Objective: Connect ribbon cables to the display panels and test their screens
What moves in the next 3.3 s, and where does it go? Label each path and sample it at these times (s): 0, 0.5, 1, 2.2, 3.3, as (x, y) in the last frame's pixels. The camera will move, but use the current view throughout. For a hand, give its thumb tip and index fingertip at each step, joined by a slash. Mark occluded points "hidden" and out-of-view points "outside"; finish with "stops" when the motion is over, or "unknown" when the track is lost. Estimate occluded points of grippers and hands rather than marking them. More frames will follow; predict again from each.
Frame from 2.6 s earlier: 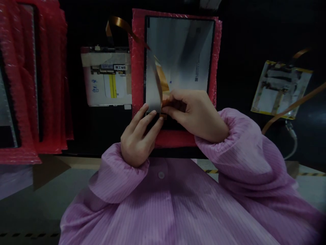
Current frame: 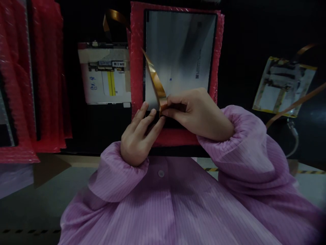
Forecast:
orange ribbon cable: (146, 54) (146, 54) (144, 36) stops
left hand: (155, 127)/(167, 119) (156, 127)/(166, 116) (156, 124)/(162, 115) (150, 118)/(156, 99) (128, 91)/(128, 76)
right hand: (165, 111)/(164, 118) (165, 111)/(165, 118) (189, 96)/(185, 87) unknown

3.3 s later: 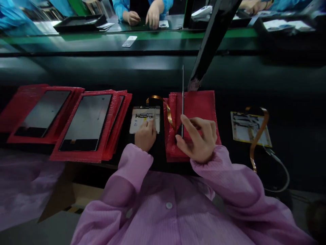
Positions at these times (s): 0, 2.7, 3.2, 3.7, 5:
right hand: (176, 134)/(178, 116) (164, 140)/(169, 118) (166, 141)/(170, 120) (174, 138)/(174, 120) (173, 137)/(174, 119)

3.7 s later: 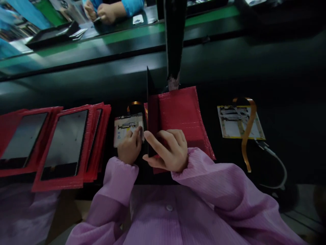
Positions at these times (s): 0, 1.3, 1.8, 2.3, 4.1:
tablet display panel: (151, 114) (152, 111) (156, 112) (155, 113) (139, 113)
right hand: (143, 157)/(144, 134) (142, 156)/(143, 134) (140, 157)/(142, 134) (140, 159)/(141, 134) (132, 138)/(133, 90)

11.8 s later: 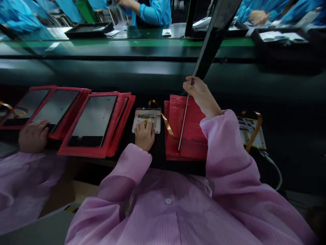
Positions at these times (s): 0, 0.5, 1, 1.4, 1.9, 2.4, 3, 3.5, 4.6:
tablet display panel: (185, 117) (182, 118) (180, 119) (203, 121) (190, 126) (190, 113) stops
left hand: (152, 128)/(151, 120) (154, 129)/(157, 119) (155, 128)/(157, 119) (169, 140)/(172, 129) (166, 138)/(171, 128) (183, 132)/(190, 131) (235, 119)/(237, 115) (237, 117)/(237, 117) (237, 116)/(236, 115)
right hand: (182, 84)/(184, 80) (181, 84)/(182, 80) (184, 86)/(187, 79) (216, 95)/(216, 89) (209, 108)/(207, 108) (271, 163)/(265, 156) (270, 164)/(275, 158) (271, 164)/(272, 160) (271, 164)/(272, 159)

